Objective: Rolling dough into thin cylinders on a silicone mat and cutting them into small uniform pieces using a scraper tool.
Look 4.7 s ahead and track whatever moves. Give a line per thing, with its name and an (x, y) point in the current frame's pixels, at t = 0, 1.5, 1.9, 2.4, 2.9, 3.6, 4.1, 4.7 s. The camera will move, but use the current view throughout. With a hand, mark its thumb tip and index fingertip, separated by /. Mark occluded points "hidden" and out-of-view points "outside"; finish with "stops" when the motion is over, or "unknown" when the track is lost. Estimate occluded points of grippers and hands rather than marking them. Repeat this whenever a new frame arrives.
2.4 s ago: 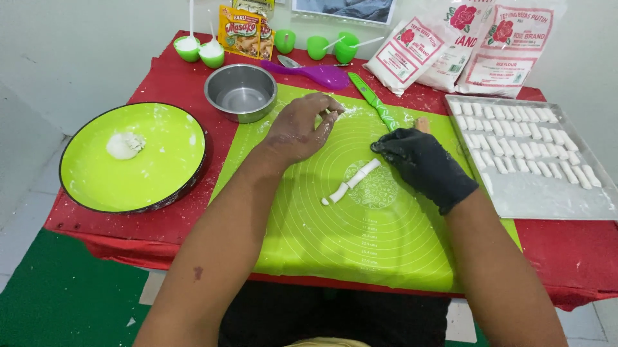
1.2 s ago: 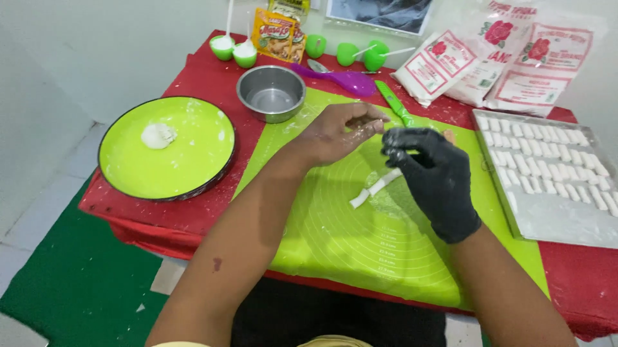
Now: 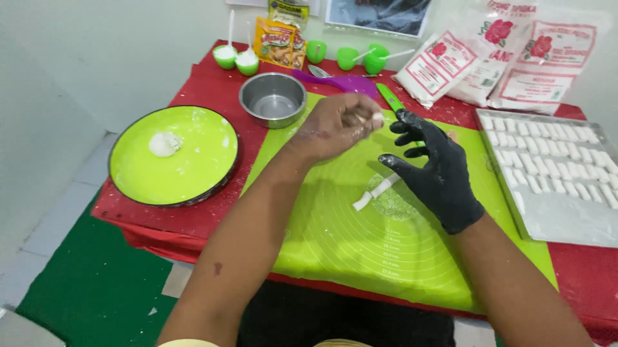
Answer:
metal scraper with wooden handle: (452, 137) (452, 171) (464, 147) (447, 142) (451, 139) (445, 141) (442, 144) (431, 149)
small white dough scrap: (378, 118) (201, 147) stops
left hand: (378, 126)/(379, 111) (376, 131)/(381, 128) (372, 144)/(377, 140) (384, 154)/(389, 155) (387, 157)/(390, 157) (391, 144)/(399, 146) (394, 141)/(399, 146) (398, 138)/(408, 144)
right hand: (381, 157)/(400, 112) (450, 162)/(466, 149) (455, 138)/(462, 140) (434, 138)/(452, 135) (438, 133)/(458, 129) (434, 135)/(449, 129) (431, 140)/(446, 132) (417, 149)/(428, 144)

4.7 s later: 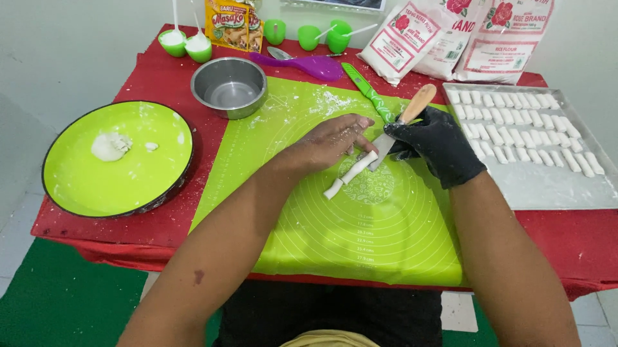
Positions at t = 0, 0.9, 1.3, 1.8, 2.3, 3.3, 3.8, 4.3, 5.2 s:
metal scraper with wooden handle: (398, 128) (397, 128) (396, 130) (402, 121) (390, 131) (370, 141) (402, 128) (413, 116) (402, 123)
left hand: (362, 119)/(374, 124) (355, 122)/(363, 118) (366, 136)/(371, 134) (360, 127)/(366, 132) (346, 115)/(353, 116) (345, 117)/(351, 114) (344, 116)/(350, 114) (350, 132)/(354, 129) (355, 118)/(365, 125)
right hand: (385, 128)/(396, 123) (384, 127)/(392, 124) (386, 128)/(392, 128) (387, 121)/(404, 113) (377, 139)/(394, 115) (362, 150)/(373, 129) (388, 135)/(399, 115) (402, 117)/(411, 115) (389, 125)/(397, 122)

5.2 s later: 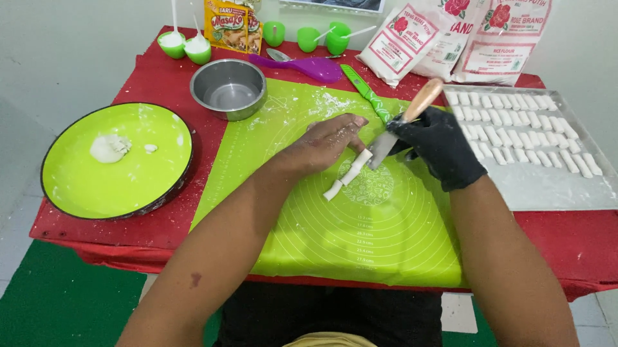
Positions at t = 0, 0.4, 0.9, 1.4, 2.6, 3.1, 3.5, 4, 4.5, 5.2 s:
metal scraper with wooden handle: (402, 124) (392, 131) (396, 126) (395, 124) (417, 142) (531, 140) (580, 187) (552, 193) (553, 197) (557, 209)
short white dough cylinder: (362, 159) (361, 157) (357, 155) (358, 146) (372, 107) (509, 108) hidden hidden hidden hidden
left hand: (355, 119)/(365, 127) (353, 111)/(367, 113) (353, 110)/(358, 109) (336, 104)/(343, 110) (373, 131)/(378, 131) (371, 136)/(377, 127) (367, 131)/(374, 123) stops
right hand: (389, 126)/(396, 124) (381, 129)/(385, 132) (381, 124)/(389, 127) (385, 120)/(389, 126) (431, 150)/(425, 125) (534, 160)/(538, 130) (592, 203)/(589, 189) (558, 203)/(554, 191) (562, 198)/(561, 218) (564, 221)/(560, 219)

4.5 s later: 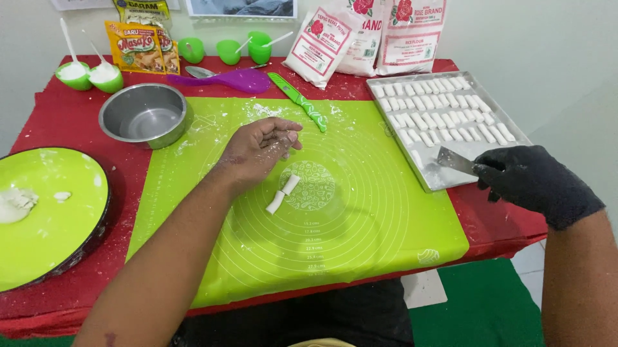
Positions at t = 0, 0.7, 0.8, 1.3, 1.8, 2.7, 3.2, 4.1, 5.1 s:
metal scraper with wooden handle: (474, 169) (480, 179) (485, 175) (501, 153) (494, 154) (477, 166) (488, 165) (472, 171) (473, 169)
left hand: (294, 137)/(301, 130) (293, 139)/(302, 132) (294, 139)/(302, 131) (292, 138)/(301, 131) (295, 140)/(303, 131) (295, 140)/(303, 132) (295, 140)/(304, 132) (313, 165)/(318, 153) (313, 167)/(319, 159)
right hand: (481, 169)/(484, 187) (487, 189)/(484, 187) (494, 184)/(487, 187) (508, 162)/(503, 147) (509, 159)/(502, 147) (495, 166)/(479, 160) (501, 169)/(488, 161) (479, 175)/(461, 156) (474, 171)/(457, 161)

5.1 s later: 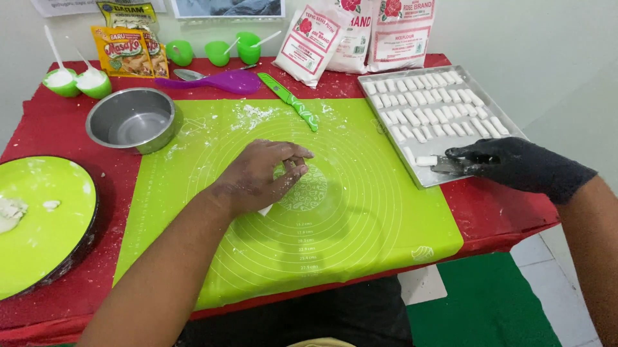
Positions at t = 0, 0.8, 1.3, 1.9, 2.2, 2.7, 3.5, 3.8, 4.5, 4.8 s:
metal scraper with wooden handle: (467, 164) (457, 152) (455, 153) (458, 153) (456, 158) (464, 148) (455, 165) (441, 164) (436, 157) (434, 162)
short white dough cylinder: (427, 161) (426, 160) (425, 160) (426, 160) (426, 165) (432, 155) (437, 147) (427, 146) (422, 140) (422, 145)
left hand: (304, 168)/(310, 158) (302, 168)/(307, 157) (302, 167)/(308, 157) (302, 166)/(308, 157) (301, 166)/(306, 156) (304, 165)/(310, 155) (298, 164)/(307, 148) stops
right hand: (468, 166)/(451, 156) (463, 152)/(449, 145) (450, 159)/(435, 150) (462, 156)/(443, 147) (450, 165)/(436, 155) (467, 156)/(449, 142) (456, 172)/(445, 155) (447, 172)/(431, 151) (440, 168)/(426, 143) (441, 169)/(425, 147)

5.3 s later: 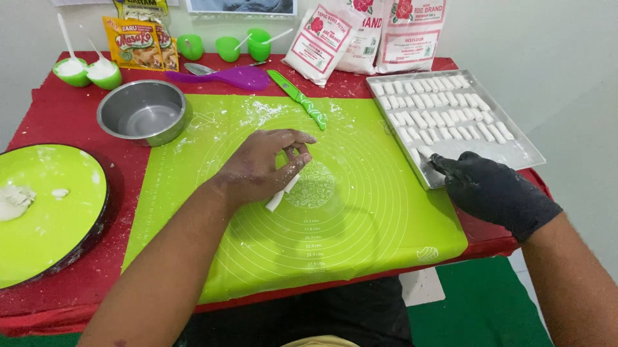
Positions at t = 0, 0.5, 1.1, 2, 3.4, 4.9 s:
metal scraper with wooden handle: (438, 170) (455, 176) (338, 156) (331, 134) (317, 154) (310, 172)
left hand: (306, 156)/(313, 143) (305, 156)/(312, 146) (267, 137)/(272, 126) (279, 139)/(283, 136) (283, 132)/(293, 145) (269, 121)/(281, 150)
right hand: (454, 187)/(436, 169) (454, 183)/(446, 175) (334, 164)/(324, 155) (329, 147)/(320, 142) (309, 166)/(297, 161) (308, 187)/(295, 171)

